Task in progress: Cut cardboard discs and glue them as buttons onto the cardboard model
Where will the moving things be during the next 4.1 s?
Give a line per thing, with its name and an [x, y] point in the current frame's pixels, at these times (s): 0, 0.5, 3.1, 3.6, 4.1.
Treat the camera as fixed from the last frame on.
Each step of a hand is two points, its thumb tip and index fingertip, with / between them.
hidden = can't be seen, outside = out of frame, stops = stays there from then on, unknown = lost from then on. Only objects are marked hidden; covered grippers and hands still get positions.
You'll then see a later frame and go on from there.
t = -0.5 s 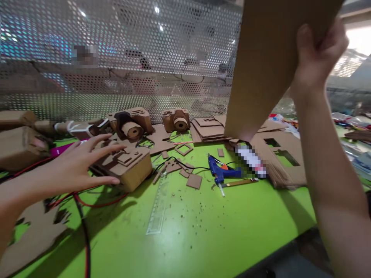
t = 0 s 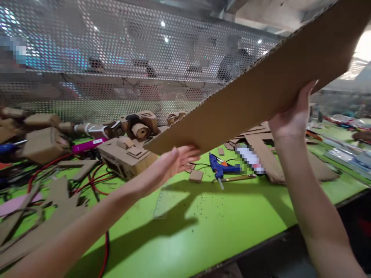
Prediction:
long cardboard strip: [255, 97] [210, 171] [72, 189] [113, 195] [115, 161]
left hand: [181, 146]/[199, 149] [188, 145]/[187, 137] unknown
right hand: [313, 78]/[291, 65] [241, 186]/[236, 186] [196, 200]/[201, 201] [203, 190]/[204, 181] [205, 173]/[200, 167]

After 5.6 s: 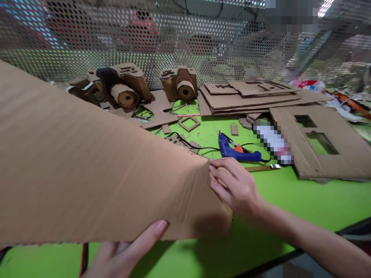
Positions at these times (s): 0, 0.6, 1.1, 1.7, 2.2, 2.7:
long cardboard strip: [78, 170] [70, 166] [68, 162] [66, 145] [111, 123] [197, 151]
left hand: [162, 218]/[161, 196] [161, 214]/[159, 196] [160, 206]/[158, 203] [158, 197]/[152, 188] [138, 151]/[127, 140] unknown
right hand: [213, 173]/[208, 175] [212, 171]/[208, 172] [217, 166]/[212, 168] [257, 135]/[255, 131] [206, 179]/[207, 155] [252, 252]/[222, 235]

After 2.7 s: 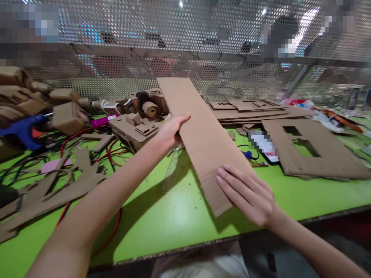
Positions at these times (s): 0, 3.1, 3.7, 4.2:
long cardboard strip: [200, 135] [205, 132] [206, 134] [206, 126]
right hand: [231, 196]/[213, 183] [202, 181]/[192, 142] [200, 177]/[189, 144] [196, 159]/[191, 138]

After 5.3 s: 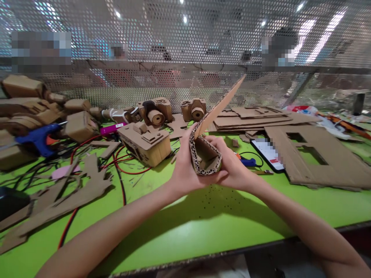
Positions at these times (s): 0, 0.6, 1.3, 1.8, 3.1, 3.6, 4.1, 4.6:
long cardboard strip: [206, 141] [211, 139] [206, 131] [207, 138] [199, 153] [199, 149] stops
left hand: [226, 172]/[203, 128] [231, 163]/[204, 134] [217, 151]/[197, 133] [213, 164]/[195, 131] [196, 215]/[201, 212] [199, 208]/[201, 215] [203, 198]/[194, 206] [201, 194]/[192, 192]
right hand: [208, 172]/[202, 147] [205, 165]/[211, 149] [204, 157]/[209, 141] [208, 165]/[202, 142] [218, 210]/[215, 216] [210, 208]/[213, 213] [214, 201]/[208, 199] [209, 191]/[209, 188]

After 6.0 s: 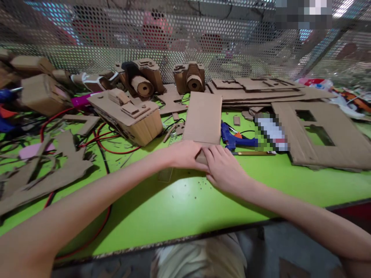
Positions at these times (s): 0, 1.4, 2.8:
long cardboard strip: [203, 129] [208, 122] [216, 138]
left hand: [209, 170]/[201, 157] [212, 128]/[204, 135] [158, 122]/[141, 106]
right hand: [209, 169]/[204, 154] [226, 145]/[220, 140] [236, 156]/[234, 132]

